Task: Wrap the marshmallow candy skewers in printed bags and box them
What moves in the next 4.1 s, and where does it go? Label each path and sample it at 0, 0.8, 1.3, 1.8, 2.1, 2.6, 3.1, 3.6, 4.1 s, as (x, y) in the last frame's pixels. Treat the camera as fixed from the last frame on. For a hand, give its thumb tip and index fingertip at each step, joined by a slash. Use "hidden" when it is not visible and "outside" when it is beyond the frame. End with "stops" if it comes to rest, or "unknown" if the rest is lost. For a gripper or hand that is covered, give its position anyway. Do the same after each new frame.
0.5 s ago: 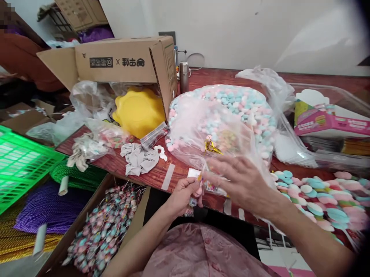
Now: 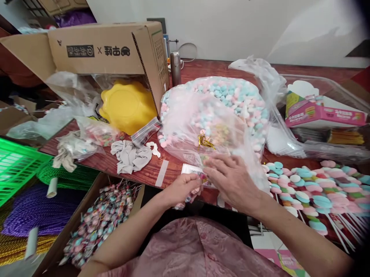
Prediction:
wrapped marshmallow skewer: (190, 192) (181, 179) (179, 177) (189, 179) (190, 177) (190, 177) (193, 176) (200, 205) (210, 227)
single gold twist tie: hidden hidden hidden hidden (216, 141) (193, 169) (197, 167) (214, 192) hidden
left hand: (206, 183)/(199, 193) (190, 171)/(187, 182) (187, 166)/(189, 173) (198, 168)/(198, 175) (200, 168)/(199, 175) (199, 171)/(199, 178) (200, 171)/(197, 183) (214, 200)/(210, 206) (213, 242)/(205, 232)
right hand: (213, 181)/(206, 180) (199, 144)/(203, 150) (204, 145)/(204, 144) (217, 151)/(217, 149) (221, 149)/(217, 147) (204, 172)/(193, 171) (207, 178)/(205, 166) (221, 196)/(217, 201) (222, 234)/(215, 231)

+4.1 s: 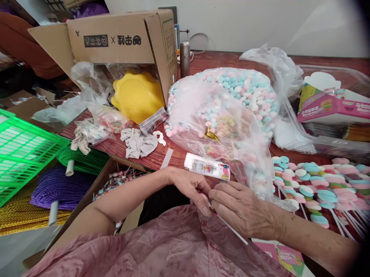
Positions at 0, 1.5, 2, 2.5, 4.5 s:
left hand: (210, 216)/(204, 209) (173, 182)/(179, 174) (208, 172)/(213, 173) (211, 169)/(212, 174) (211, 168)/(211, 173)
right hand: (219, 209)/(213, 208) (256, 202)/(249, 194) (281, 207)/(273, 206) unknown

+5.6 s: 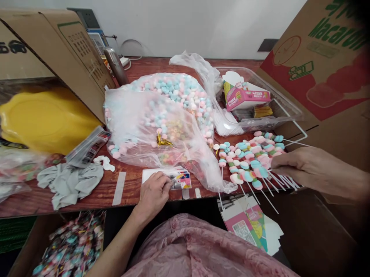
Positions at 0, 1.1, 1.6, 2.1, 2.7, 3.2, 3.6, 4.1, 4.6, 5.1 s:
pastel marshmallow skewer: hidden hidden hidden (269, 180) (193, 179) (187, 189) (182, 194) (180, 200) (179, 221) (167, 209)
clear printed candy bag: (168, 178) (168, 178) (167, 178) (166, 180) (165, 185) (162, 188) (163, 198) (168, 208) (160, 210) (152, 212)
left hand: (170, 181)/(170, 187) (171, 182)/(169, 187) (167, 183)/(169, 185) (165, 182)/(166, 183) (165, 183)/(165, 185) (167, 189)/(170, 192) (183, 207)/(178, 188) (186, 214)/(178, 204) (187, 244)/(197, 208) (161, 240)/(170, 194)
right hand: (271, 164)/(281, 171) (261, 190)/(259, 199) (263, 186)/(256, 189) (287, 196)/(292, 193) (219, 189)/(215, 189) (213, 189)/(209, 193) (211, 195)/(202, 195) (201, 195)/(194, 199) (195, 217)/(194, 221) (196, 208)/(187, 212)

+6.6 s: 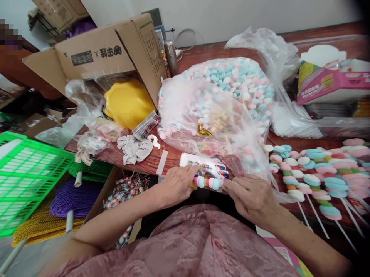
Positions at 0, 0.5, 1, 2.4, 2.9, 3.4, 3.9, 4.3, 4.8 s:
pastel marshmallow skewer: (205, 182) (196, 193) (193, 199) (192, 188) (197, 166) (192, 162) (190, 164) (192, 166) (194, 171)
clear printed candy bag: (180, 183) (183, 193) (185, 200) hidden (173, 146) (162, 142) (163, 146) (166, 149) (162, 153)
left hand: (192, 185)/(198, 173) (197, 216)/(189, 200) (192, 223)/(194, 199) (190, 206)/(200, 187) (173, 173)/(182, 158) (172, 133)/(175, 150) (164, 136)/(173, 154) (174, 143)/(180, 156) (180, 154)/(178, 156)
right hand: (231, 187)/(226, 191) (223, 197)/(215, 197) (213, 202)/(209, 203) (203, 187)/(199, 192) (212, 178)/(211, 184) (212, 175)/(210, 175) (212, 180)/(206, 176) (212, 177)/(210, 182) (214, 183)/(212, 186)

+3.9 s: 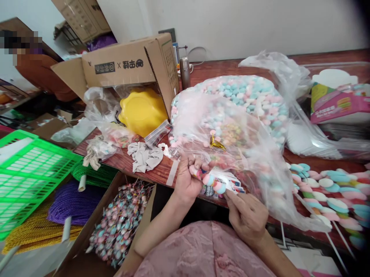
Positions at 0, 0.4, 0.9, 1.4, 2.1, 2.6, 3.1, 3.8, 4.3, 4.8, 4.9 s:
pastel marshmallow skewer: (208, 178) (210, 180) (212, 186) (215, 188) (207, 184) (209, 179) (206, 177) (204, 177) (210, 179) (208, 178) (207, 177)
clear printed candy bag: (181, 158) (182, 160) (179, 165) (179, 166) (182, 161) (184, 162) (186, 157) (182, 159) (187, 161) (184, 162) (183, 161)
left hand: (183, 148)/(190, 167) (192, 156)/(196, 169) (199, 168)/(195, 169) (197, 167)/(197, 172) (192, 158)/(198, 170) (192, 165)/(199, 172) (192, 161)/(209, 170) (185, 152)/(192, 166) (196, 155)/(199, 170) (188, 155)/(198, 168) (190, 155)/(196, 168)
right hand: (229, 197)/(224, 192) (231, 194)/(228, 199) (233, 202)/(230, 204) (240, 203)/(234, 202) (226, 206)/(216, 198) (228, 195)/(224, 191) (220, 191)/(216, 194) (223, 194)/(217, 189) (233, 192)/(225, 186) (225, 190)/(220, 191) (226, 190)/(221, 189)

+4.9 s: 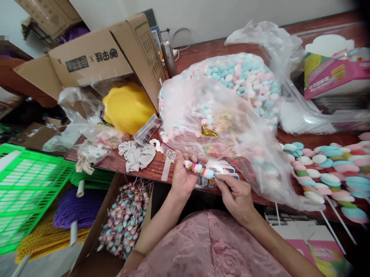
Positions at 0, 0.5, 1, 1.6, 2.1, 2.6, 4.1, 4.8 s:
pastel marshmallow skewer: (199, 168) (200, 169) (198, 172) (194, 171) (190, 163) (189, 168) stops
left hand: (179, 149)/(187, 162) (179, 150)/(188, 160) (183, 150)/(192, 163) (181, 158)/(189, 166) (169, 159)/(184, 147) (169, 147)/(176, 160) (179, 156)/(191, 168) (182, 149)/(185, 167)
right hand: (219, 180)/(214, 179) (221, 181)/(214, 177) (213, 181)/(211, 189) (211, 181)/(207, 185) (207, 176)/(211, 186) (209, 179)/(203, 179) (203, 177)/(201, 184) (203, 176)/(199, 178)

